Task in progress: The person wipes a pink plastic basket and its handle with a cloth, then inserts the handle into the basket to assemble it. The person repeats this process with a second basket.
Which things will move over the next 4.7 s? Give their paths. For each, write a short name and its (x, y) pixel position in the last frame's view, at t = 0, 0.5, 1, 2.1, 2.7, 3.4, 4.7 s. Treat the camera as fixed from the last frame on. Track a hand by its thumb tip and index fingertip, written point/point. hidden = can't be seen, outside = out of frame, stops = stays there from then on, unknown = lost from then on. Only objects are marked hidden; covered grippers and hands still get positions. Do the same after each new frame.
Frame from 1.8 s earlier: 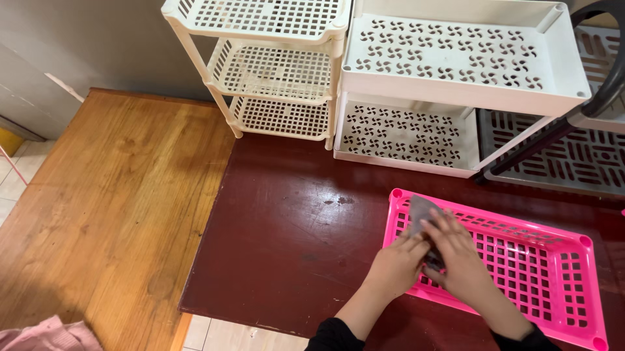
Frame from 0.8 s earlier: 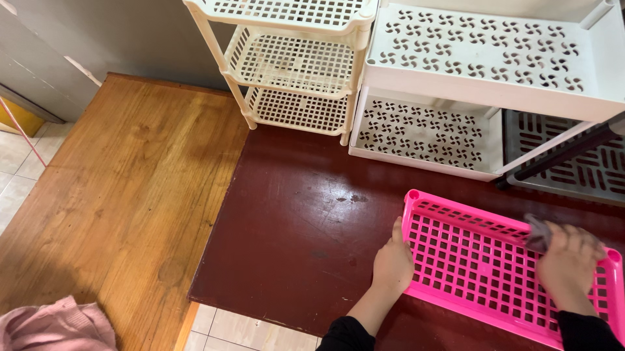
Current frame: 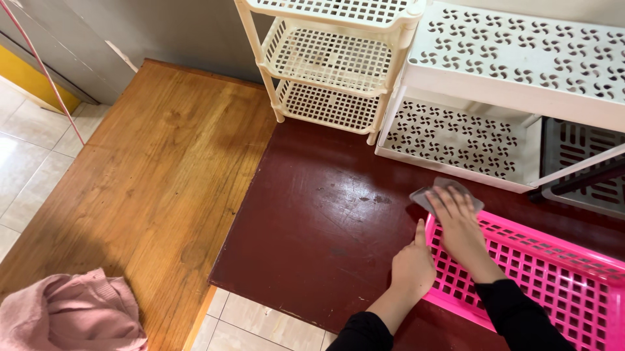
gray cloth: (441, 195) (572, 251) (505, 217) (608, 267) (454, 201) (551, 245) (502, 219)
left hand: (429, 248)/(416, 220) (427, 251)/(416, 221) (428, 251)/(421, 221) (429, 254)/(420, 223) (426, 257)/(420, 221) (422, 265)/(435, 226) (425, 265)/(441, 240)
right hand: (444, 223)/(431, 191) (577, 270)/(582, 235) (501, 243)/(497, 203) (598, 290)/outside (449, 233)/(451, 196) (561, 282)/(554, 232) (517, 258)/(502, 215)

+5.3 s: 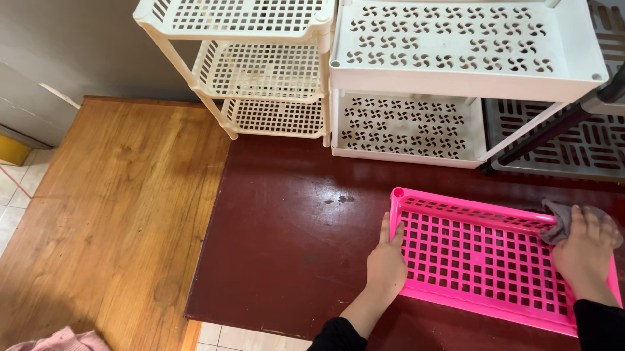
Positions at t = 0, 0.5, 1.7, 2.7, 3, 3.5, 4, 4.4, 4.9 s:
pink plastic basket: (496, 258) (477, 261) (470, 263) stops
gray cloth: (564, 220) (545, 221) (562, 235) (560, 249) (564, 276) (559, 245) (560, 247) (559, 254) (559, 242)
left hand: (392, 259)/(399, 222) (397, 253)/(394, 231) (517, 334)/(483, 318) (522, 334)/(483, 312) (526, 339)/(486, 318) stops
right hand: (568, 237)/(579, 205) (564, 242)/(544, 216) (565, 242)/(582, 218) (561, 261)/(575, 234) (560, 291)/(585, 260) (560, 252)/(581, 225) (557, 260)/(576, 230) (561, 259)/(587, 234) (559, 256)/(575, 225)

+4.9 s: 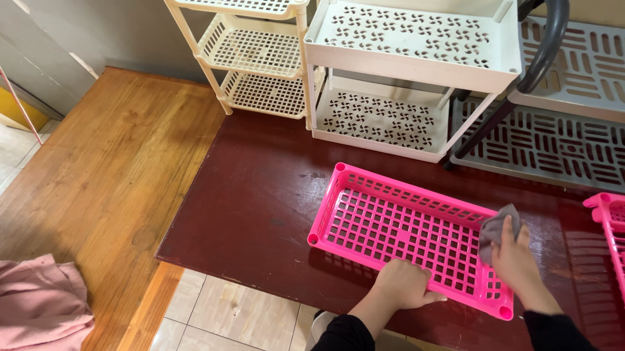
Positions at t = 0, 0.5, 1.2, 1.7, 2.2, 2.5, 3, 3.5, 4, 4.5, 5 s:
pink plastic basket: (411, 237) (410, 236) (409, 230) (409, 229) (445, 229) (449, 229) (447, 230) (446, 230) (443, 226) (441, 223) (438, 221)
gray cloth: (497, 231) (494, 267) (492, 255) (493, 256) (537, 252) (531, 265) (524, 266) (508, 261) (471, 274) (362, 255) (469, 268)
left hand: (444, 301)/(414, 287) (443, 300)/(416, 283) (446, 291)/(419, 278) (446, 290)/(420, 275) (425, 280)/(406, 264) (427, 281)/(408, 262) (427, 282)/(407, 261) (396, 243)/(393, 228) (359, 229)/(348, 197) stops
right hand: (495, 243)/(512, 217) (493, 280)/(518, 252) (490, 263)/(516, 237) (493, 265)/(519, 241) (535, 257)/(559, 235) (526, 278)/(544, 261) (520, 280)/(537, 261) (512, 269)/(514, 260) (466, 287)/(476, 257) (353, 275)/(357, 245) (478, 268)/(478, 260)

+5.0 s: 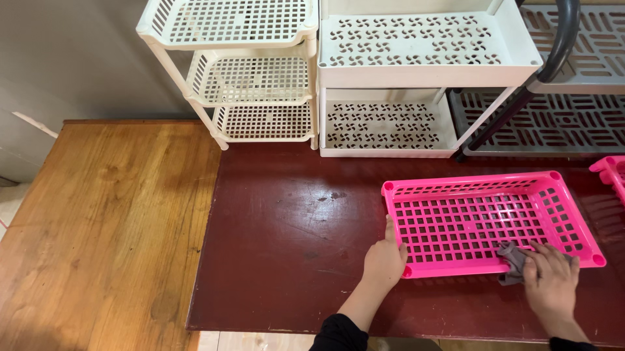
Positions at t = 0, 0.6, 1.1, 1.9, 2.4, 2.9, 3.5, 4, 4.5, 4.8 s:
gray cloth: (520, 261) (477, 266) (412, 269) (415, 268) (503, 256) (436, 264) (417, 267) (529, 259) (469, 264) (566, 249)
right hand: (529, 259)/(527, 251) (489, 266)/(492, 260) (414, 269)/(421, 262) (409, 273)/(415, 260) (505, 252)/(512, 251) (442, 272)/(445, 259) (420, 276)/(425, 257) (534, 264)/(540, 253) (476, 279)/(478, 258) (561, 259)/(573, 251)

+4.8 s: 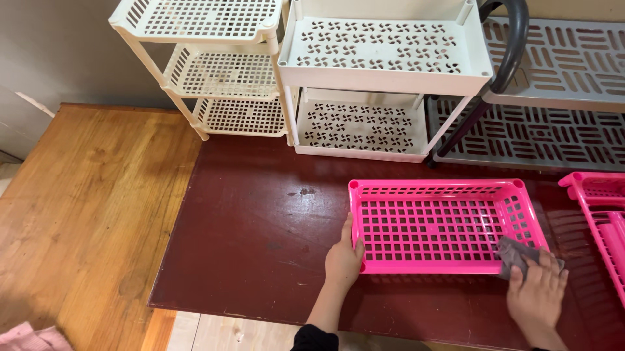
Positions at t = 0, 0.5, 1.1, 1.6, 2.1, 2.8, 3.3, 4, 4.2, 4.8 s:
gray cloth: (520, 257) (485, 264) (417, 264) (461, 255) (378, 259) (419, 254) (482, 253) (499, 255) (528, 247) (548, 246)
left hand: (361, 241)/(347, 214) (363, 243)/(350, 215) (364, 243)/(350, 218) (363, 242)/(345, 217) (361, 243)/(344, 217) (365, 246)/(346, 217) (361, 240)/(345, 214) (363, 242)/(347, 215) (362, 242)/(347, 216) (355, 258)/(360, 231)
right hand: (514, 266)/(527, 260) (493, 274)/(498, 256) (419, 273)/(418, 254) (469, 259)/(477, 256) (380, 266)/(386, 259) (423, 255)/(431, 260) (493, 250)/(500, 252) (508, 256)/(515, 251) (530, 252)/(535, 248) (561, 235)/(561, 237)

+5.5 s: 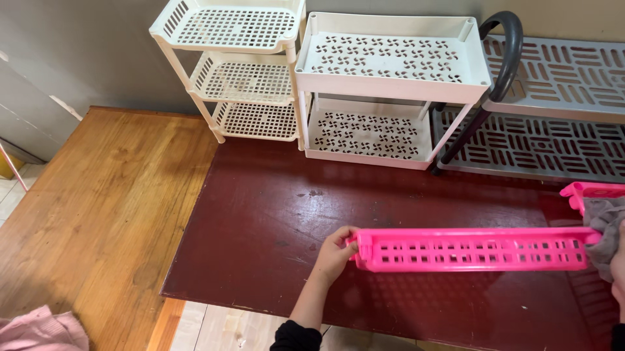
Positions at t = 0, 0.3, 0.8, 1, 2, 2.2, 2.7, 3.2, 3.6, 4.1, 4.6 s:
pink plastic basket: (472, 250) (465, 252) (445, 250) (444, 247) (431, 248) (435, 244) (436, 241) (436, 239) (433, 239) (427, 236) (428, 236)
gray cloth: (603, 232) (599, 225) (552, 214) (541, 211) (356, 211) (360, 203) (356, 206) (348, 224) (354, 198) (360, 189) (372, 188)
left hand: (363, 242)/(364, 236) (352, 222)/(364, 225) (375, 231)/(343, 221) (376, 232)/(341, 220) (378, 272)/(353, 225) (372, 282)/(351, 229) (370, 275)/(355, 236) (369, 273)/(355, 239) (366, 272)/(351, 233) (363, 274)/(346, 221) (365, 273)/(349, 219)
right hand: (622, 215)/(601, 215) (610, 211)/(592, 213) (570, 211)/(559, 210) (555, 206)/(545, 206) (357, 235)/(359, 208) (360, 224)/(360, 201) (358, 228)/(358, 205) (355, 243)/(349, 223) (359, 216)/(358, 197) (365, 205)/(367, 185) (374, 200)/(379, 185)

